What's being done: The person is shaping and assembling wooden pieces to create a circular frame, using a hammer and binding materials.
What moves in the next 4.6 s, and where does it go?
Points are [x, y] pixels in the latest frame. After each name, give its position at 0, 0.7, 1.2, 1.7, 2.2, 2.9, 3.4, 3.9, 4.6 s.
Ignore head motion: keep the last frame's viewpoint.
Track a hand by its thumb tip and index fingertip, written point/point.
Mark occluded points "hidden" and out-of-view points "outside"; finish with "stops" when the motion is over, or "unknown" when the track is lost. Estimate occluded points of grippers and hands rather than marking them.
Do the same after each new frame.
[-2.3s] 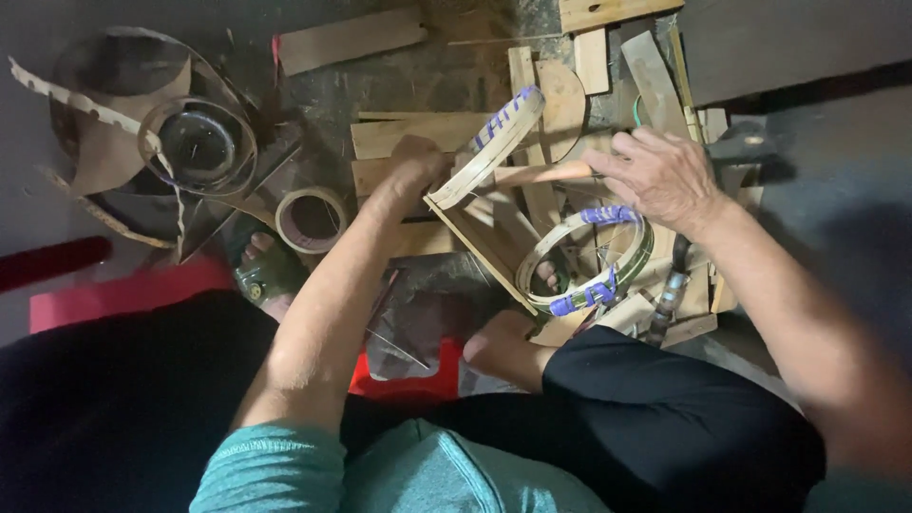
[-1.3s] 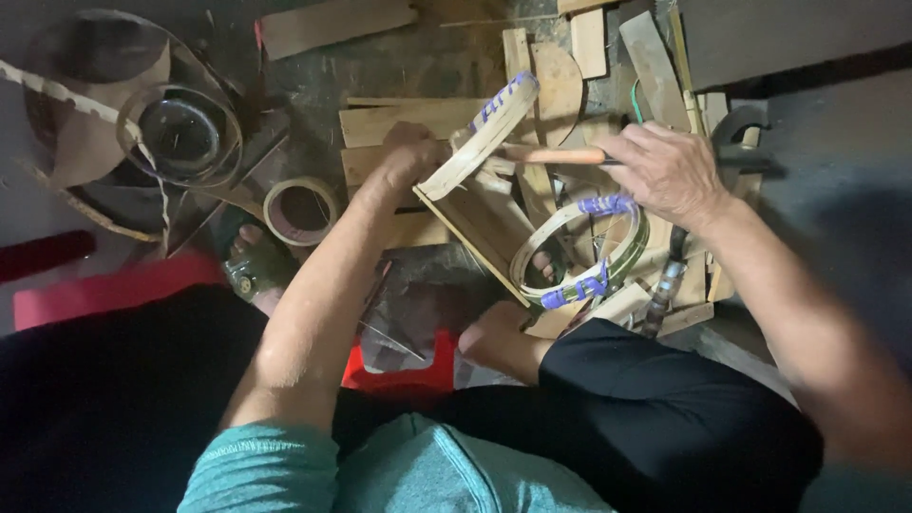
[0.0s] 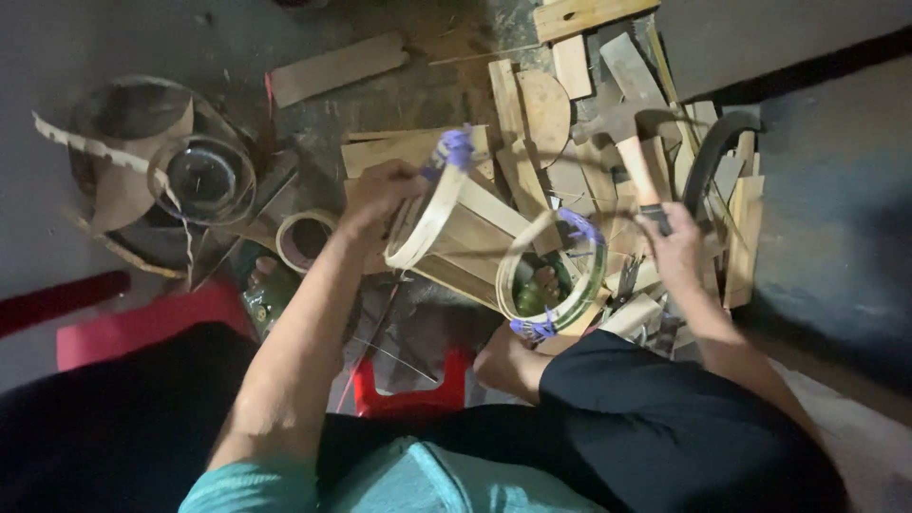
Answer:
wooden slat frame with two purple-bound bamboo hoops: [482, 239] [456, 213] [432, 194] [434, 188] [432, 184] [429, 177] [427, 170] [420, 165] [442, 166]
claw hammer with black and orange grip: [641, 174] [632, 198] stops
left hand: [432, 189]/[430, 180] [401, 145]/[408, 145] [382, 150]/[374, 139] [369, 134]/[365, 120] [362, 136]/[363, 139] [353, 130]/[352, 146] [337, 128]/[346, 142] [352, 238]/[363, 254] [218, 177]/[211, 171]
right hand: [633, 220]/[648, 212] [532, 195]/[523, 189] [505, 166]/[513, 179] [498, 155]/[501, 152] [495, 165]/[496, 173] [489, 164]/[499, 158] [487, 165]/[500, 160] [485, 167]/[498, 159] [494, 164]/[506, 161]

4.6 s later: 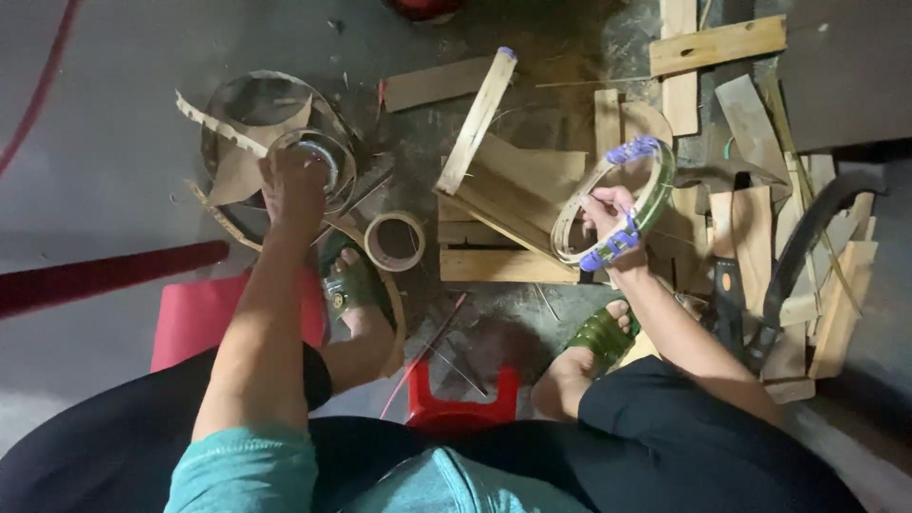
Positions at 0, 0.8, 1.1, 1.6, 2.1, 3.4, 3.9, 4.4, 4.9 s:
left hand: [317, 172]/[312, 165] [320, 167]/[307, 154] [317, 174]/[308, 163] [310, 169]/[306, 169] [327, 167]/[325, 164] [585, 202]/[568, 202] [572, 182]/[568, 185] [561, 162]/[570, 175] [589, 187]/[577, 190]
right hand: [582, 196]/[593, 194] [582, 198]/[595, 195] [583, 197]/[595, 194] [585, 198]/[598, 195] [583, 200]/[594, 197] [596, 203]/[604, 206] [573, 210]/[583, 212] [558, 208]/[571, 204] [558, 214]/[575, 213]

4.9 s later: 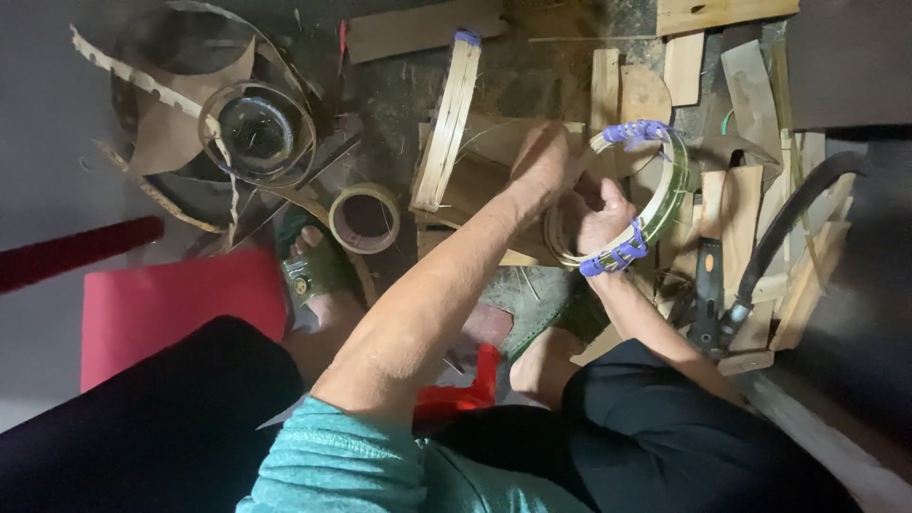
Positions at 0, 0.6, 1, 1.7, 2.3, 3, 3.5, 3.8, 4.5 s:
wooden slat frame with two purple-bound bamboo hoops: [509, 174] [510, 175] [510, 173] [509, 173] [507, 170] [506, 173] [503, 170] [502, 172] [495, 155]
left hand: [595, 162]/[580, 164] [594, 167]/[594, 168] [597, 163]/[594, 164] [586, 136]/[593, 156] [571, 112]/[562, 124] [571, 124]/[580, 151] [557, 155]/[561, 163] [565, 173]/[570, 168] [593, 180]/[583, 176]
right hand: [555, 189]/[573, 188] [562, 187]/[587, 173] [595, 173]/[595, 166] [602, 189]/[599, 177] [602, 176]/[599, 173] [596, 194]/[592, 180] [586, 186]/[582, 181] [580, 188]/[577, 184] [576, 207]/[577, 186]

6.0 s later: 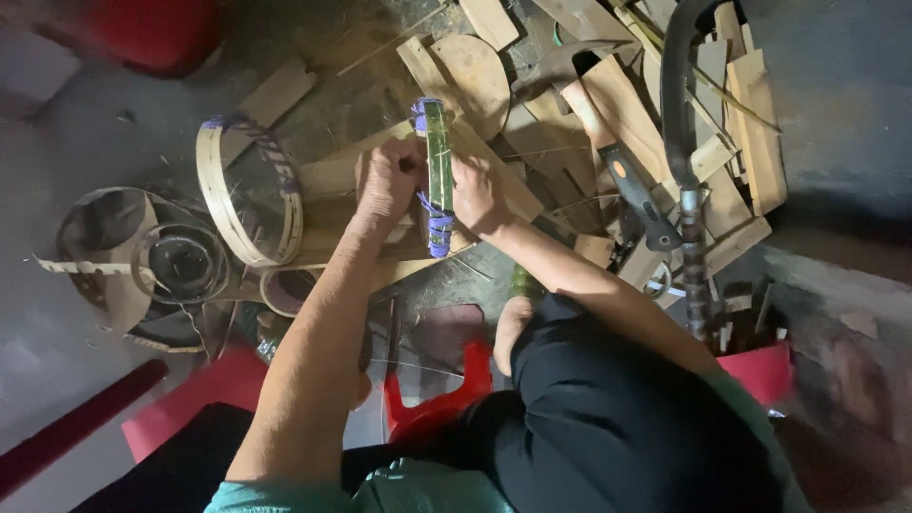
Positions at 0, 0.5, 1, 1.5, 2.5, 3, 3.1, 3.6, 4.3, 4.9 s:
wooden slat frame with two purple-bound bamboo hoops: [342, 197] [338, 201] [337, 201] [333, 198] [337, 196] [336, 201] [337, 201] [339, 204] [359, 200] [387, 194]
claw hammer with black and orange grip: [606, 143] [606, 143] [606, 143] [606, 143] [606, 143] [606, 143] [606, 143] [606, 143] [598, 136] [547, 197]
left hand: [425, 171]/[425, 166] [424, 172]/[427, 164] [427, 166]/[426, 163] [403, 160]/[411, 163] [409, 147]/[415, 156] [425, 165]/[420, 157] [421, 166]/[413, 159] [430, 166]/[423, 157] [442, 175]/[433, 174] [439, 173]/[439, 171]
right hand: [440, 173]/[434, 164] [433, 175]/[435, 170] [432, 174]/[428, 165] [612, 125]/[631, 112] [459, 188]/[455, 170] [442, 201]/[433, 178] [442, 203]/[438, 180] [443, 201]/[434, 183] [597, 156]/[618, 135] [541, 219]/[547, 206]

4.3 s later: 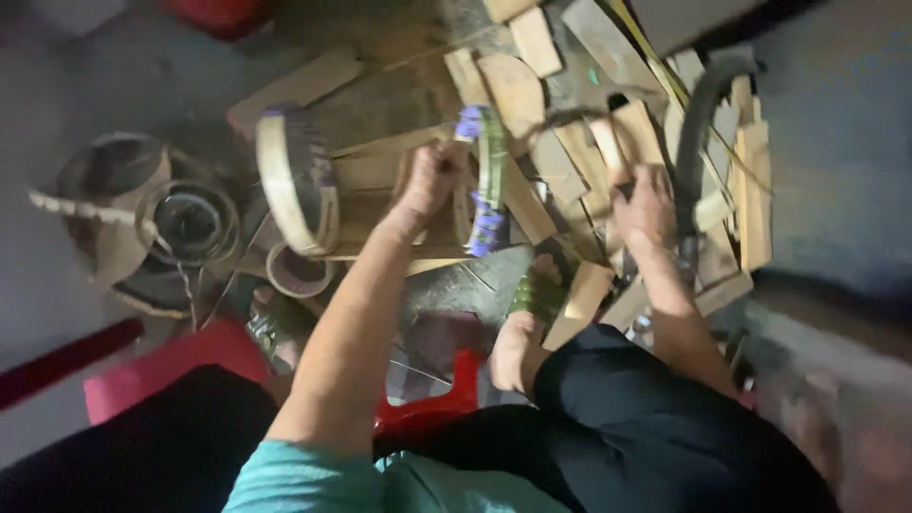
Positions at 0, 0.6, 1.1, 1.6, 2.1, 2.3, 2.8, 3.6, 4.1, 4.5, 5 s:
wooden slat frame with two purple-bound bamboo hoops: [385, 185] [413, 185] [401, 185] [400, 182] [404, 185] stops
claw hammer with black and orange grip: [617, 168] [573, 211] [544, 221] [539, 222] [543, 225] [544, 222] [536, 225] [532, 225] [537, 224] [538, 230] [529, 228]
left hand: [469, 176]/[461, 174] [468, 174]/[469, 171] [459, 161]/[457, 164] [451, 143]/[457, 156] [455, 155]/[458, 159] [457, 160]/[458, 158] [453, 154]/[460, 155] [459, 170]/[457, 171] [461, 171]/[457, 166] [454, 166]/[458, 164] [451, 170]/[451, 171]
right hand: [613, 185]/[635, 170] [562, 231]/[569, 221] [541, 237]/[547, 220] [535, 241]/[543, 233] [536, 239]/[543, 226] [538, 238]/[546, 226] [531, 240]/[540, 240] [528, 248]/[537, 246] [536, 242]/[545, 243] [528, 246]/[537, 228] [527, 255]/[535, 238]

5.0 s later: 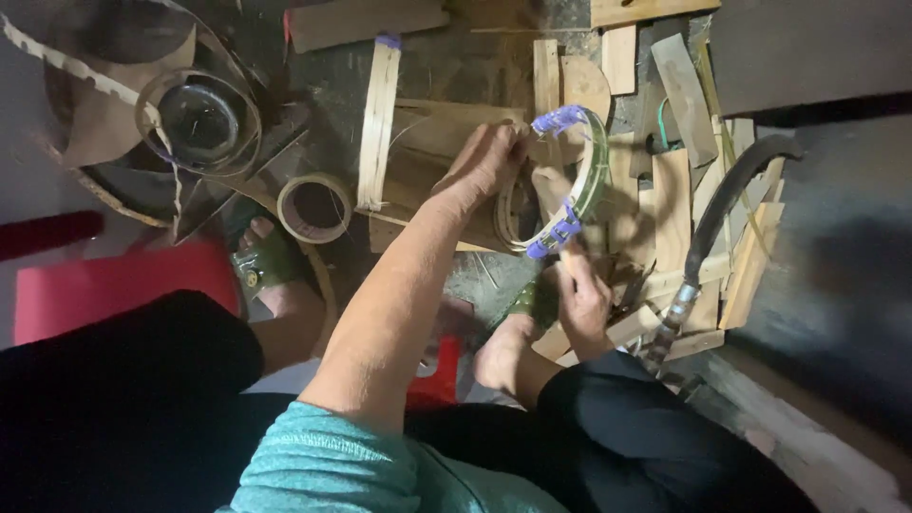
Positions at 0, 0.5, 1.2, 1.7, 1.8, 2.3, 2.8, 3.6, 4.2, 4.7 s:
claw hammer with black and orange grip: [570, 242] [570, 237] [576, 244] [571, 242] [571, 247] [590, 254] [585, 249] [574, 236] [639, 228] [641, 222]
left hand: [512, 161]/[514, 162] [517, 161]/[526, 155] [511, 102]/[522, 144] [510, 112]/[507, 151] [515, 113]/[514, 153] [518, 156]/[518, 137] [514, 125]/[517, 147] [519, 143]/[527, 141] [485, 161]/[498, 155] [510, 135]/[530, 131]
right hand: [561, 268]/[574, 253] [559, 265]/[574, 243] [568, 266]/[582, 254] [566, 264]/[574, 257] [561, 264]/[567, 265] [572, 259]/[579, 257] [565, 261]/[580, 251] [565, 263]/[574, 259] [631, 242]/[637, 242] [624, 239]/[631, 240]

